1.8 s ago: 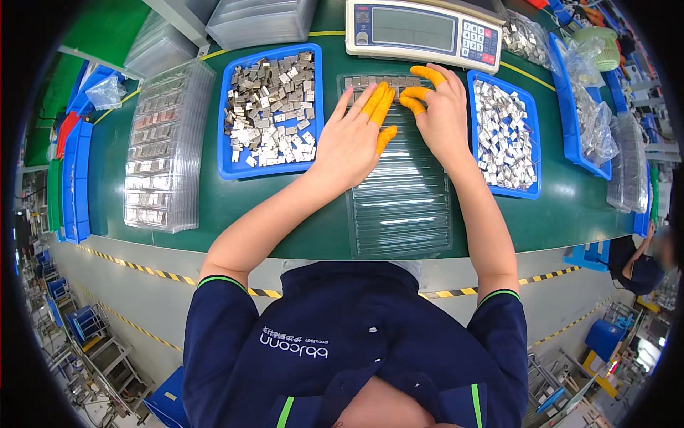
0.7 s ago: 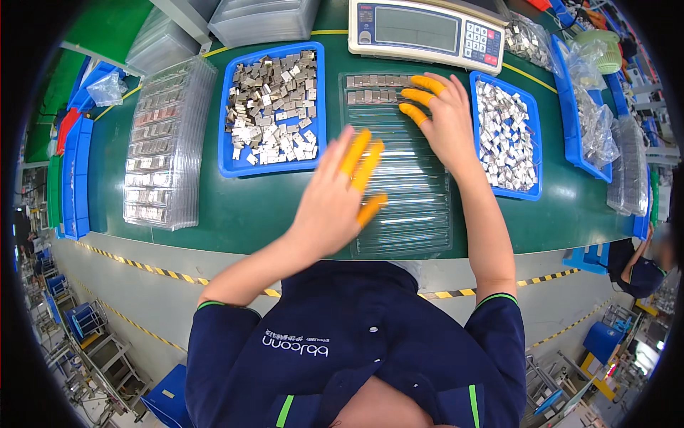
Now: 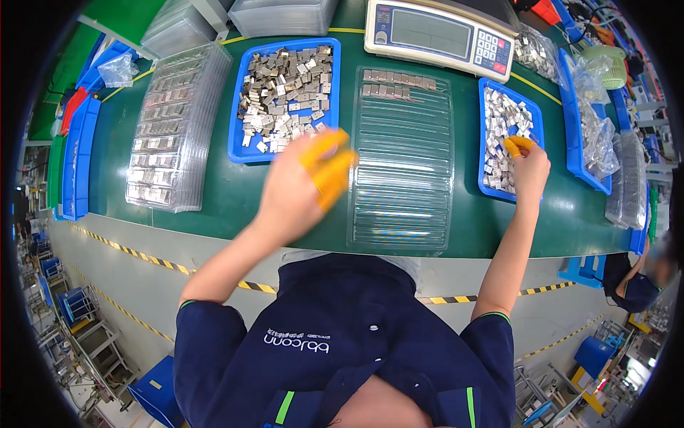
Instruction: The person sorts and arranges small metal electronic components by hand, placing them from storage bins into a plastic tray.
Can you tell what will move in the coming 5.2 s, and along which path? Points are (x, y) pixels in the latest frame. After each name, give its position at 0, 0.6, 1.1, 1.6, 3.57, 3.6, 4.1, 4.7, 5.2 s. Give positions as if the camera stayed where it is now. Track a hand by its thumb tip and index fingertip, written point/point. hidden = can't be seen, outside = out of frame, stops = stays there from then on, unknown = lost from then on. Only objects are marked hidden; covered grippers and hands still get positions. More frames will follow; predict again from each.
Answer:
metal connector shell: hidden hidden hidden (366, 114) (422, 97) (420, 95) (407, 93) (415, 95) (415, 95)
left hand: (344, 184)/(354, 160) (299, 99)/(298, 88) (309, 92)/(305, 81) (355, 114)/(362, 106) (331, 114)/(333, 94) (318, 114)/(321, 95) (287, 117)/(287, 100) (299, 108)/(295, 94) (299, 111)/(296, 104)
right hand: (511, 148)/(517, 139) (514, 152)/(520, 144) (511, 161)/(514, 153) (514, 158)/(518, 150) (433, 101)/(436, 95) (432, 100)/(435, 95) (431, 105)/(427, 96) (510, 149)/(517, 135) (518, 144)/(521, 138)

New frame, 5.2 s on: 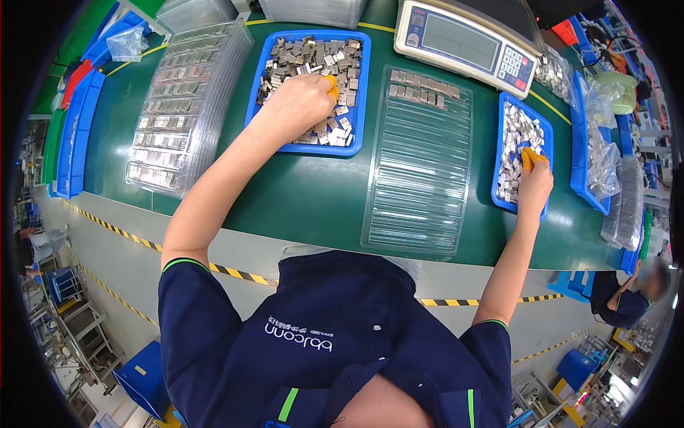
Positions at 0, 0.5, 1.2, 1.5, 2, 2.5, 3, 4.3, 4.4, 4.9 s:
metal connector shell: hidden hidden (378, 115) (410, 146) (410, 148) (414, 154) (418, 161) (445, 103) stops
white connector insert: hidden hidden (520, 146) (420, 145) (419, 148) (421, 151) (418, 161) hidden hidden hidden
left hand: (322, 102)/(319, 95) (347, 83)/(342, 70) (374, 123)/(374, 108) (400, 151)/(401, 131) (400, 156)/(401, 138) unknown
right hand: (528, 159)/(531, 154) (529, 165)/(532, 155) (522, 151)/(527, 147) (431, 153)/(431, 139) (429, 157)/(430, 145) (430, 159)/(432, 150) (426, 171)/(427, 159) (458, 115)/(462, 108) (478, 111)/(481, 101) (513, 159)/(518, 149)

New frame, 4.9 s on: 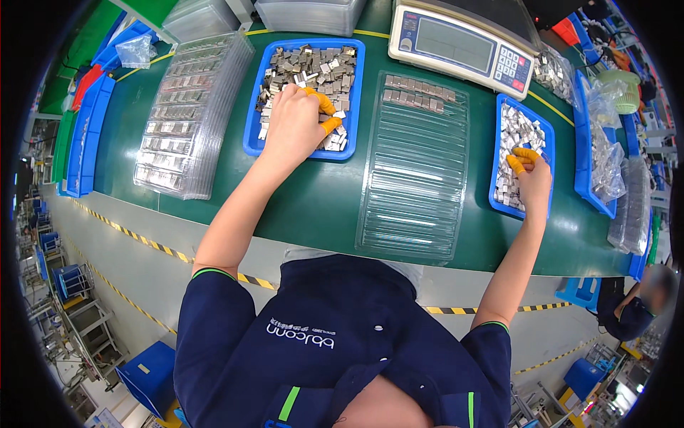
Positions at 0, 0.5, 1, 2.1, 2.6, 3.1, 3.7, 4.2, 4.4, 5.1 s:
metal connector shell: hidden (345, 108) (395, 139) (400, 148) (402, 151) (415, 179) (450, 109) stops
white connector insert: hidden (533, 147) (412, 144) (411, 150) (410, 152) hidden hidden hidden hidden hidden
left hand: (333, 120)/(324, 109) (339, 114)/(336, 107) (381, 148)/(384, 135) (389, 155)/(389, 142) (395, 161)/(394, 147) (400, 181)/(403, 168) (308, 118)/(306, 103) (315, 112)/(312, 97) (327, 107)/(319, 91) (326, 110)/(321, 96)
right hand: (514, 162)/(520, 153) (530, 153)/(536, 145) (419, 155)/(421, 138) (420, 157)/(424, 140) (422, 159)/(426, 143) (412, 194)/(414, 171) (465, 115)/(472, 112) (469, 116)/(471, 110) (509, 135)/(515, 125) (519, 175)/(523, 165)

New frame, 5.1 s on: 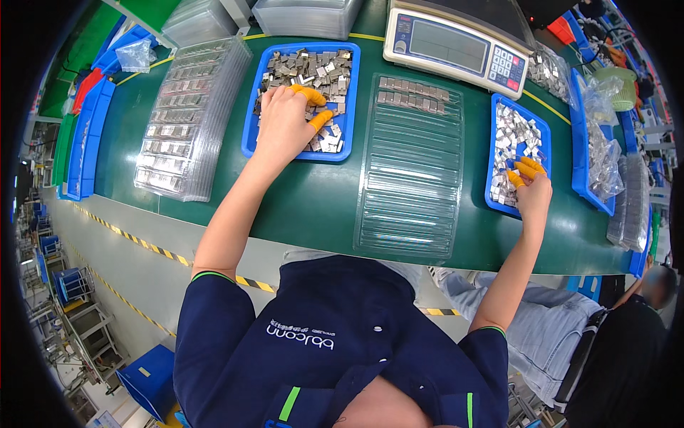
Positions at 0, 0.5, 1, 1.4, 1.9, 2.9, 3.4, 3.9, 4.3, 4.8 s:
metal connector shell: hidden (332, 105) (387, 142) (387, 144) (395, 163) (408, 159) (421, 148) (440, 165) (440, 117) (446, 109)
white connector insert: hidden (526, 160) (430, 142) (419, 150) (402, 165) hidden hidden hidden hidden hidden
left hand: (322, 113)/(317, 99) (328, 110)/(324, 104) (378, 153)/(380, 136) (377, 154)/(378, 133) (386, 170)/(387, 154) (400, 163)/(403, 146) (412, 147)/(417, 137) (433, 171)/(436, 156) (438, 119)/(438, 109) (428, 108)/(430, 83)
right hand: (515, 174)/(519, 164) (531, 160)/(535, 153) (435, 149)/(436, 132) (421, 159)/(417, 144) (413, 173)/(414, 157) (416, 168)/(419, 155) (434, 165)/(443, 145) (442, 181)/(440, 171) (465, 136)/(479, 113) (475, 113)/(475, 103)

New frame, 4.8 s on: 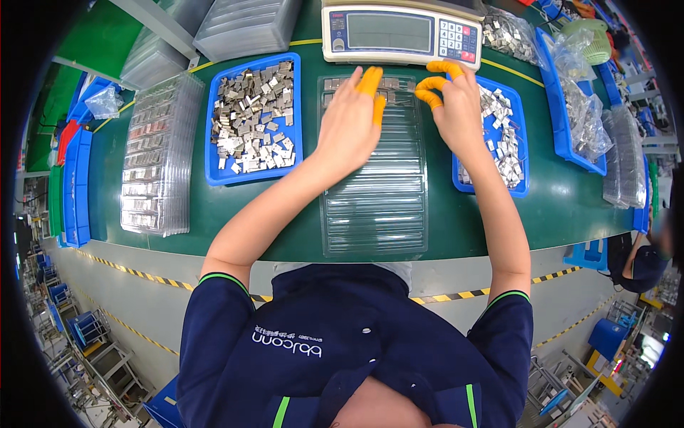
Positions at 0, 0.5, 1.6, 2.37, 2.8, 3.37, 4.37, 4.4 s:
metal connector shell: hidden hidden hidden hidden (321, 120) (335, 128) (323, 114) (322, 114)
white connector insert: hidden hidden hidden (501, 122) (423, 94) (361, 124) hidden hidden
left hand: (376, 101)/(373, 75) (392, 130)/(390, 105) (267, 126)/(261, 117) (270, 126)/(265, 118) (320, 122)/(329, 110) (333, 133)/(337, 120) (271, 122)/(268, 105) (262, 122)/(257, 107)
right hand: (429, 95)/(427, 85) (419, 103)/(416, 93) (482, 137)/(485, 126) (505, 127)/(508, 117) (431, 99)/(434, 80) (367, 130)/(366, 119) (344, 117)/(346, 107) (342, 117)/(344, 107)

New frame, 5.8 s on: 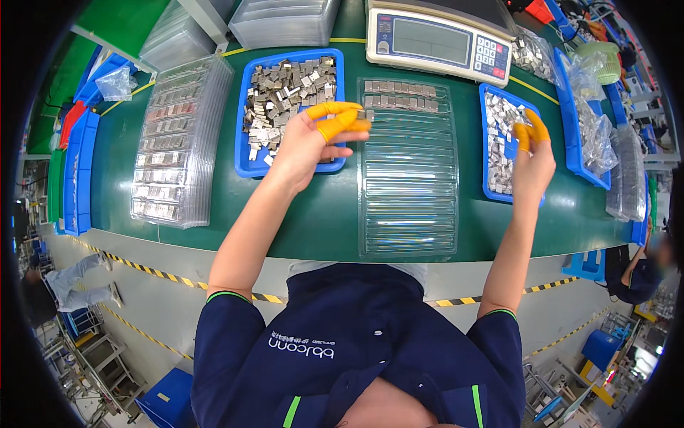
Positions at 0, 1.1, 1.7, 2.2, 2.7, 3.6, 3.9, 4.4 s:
metal connector shell: (360, 111) (382, 124) (392, 142) (390, 120) (382, 153) (381, 117) stops
white connector insert: (523, 121) (386, 129) (393, 145) (397, 122) hidden hidden hidden hidden
left hand: (347, 116)/(355, 111) (367, 123)/(376, 117) (379, 137)/(388, 136) (382, 129)/(382, 121) (379, 153)/(382, 150) (297, 117)/(295, 106) (313, 118)/(307, 103) (310, 115)/(310, 109)
right hand: (528, 138)/(532, 126) (395, 140)/(396, 125) (392, 152)/(395, 129) (405, 138)/(404, 120) (406, 155)/(398, 131) (401, 119)/(397, 110) (442, 112)/(443, 101) (510, 160)/(514, 150)

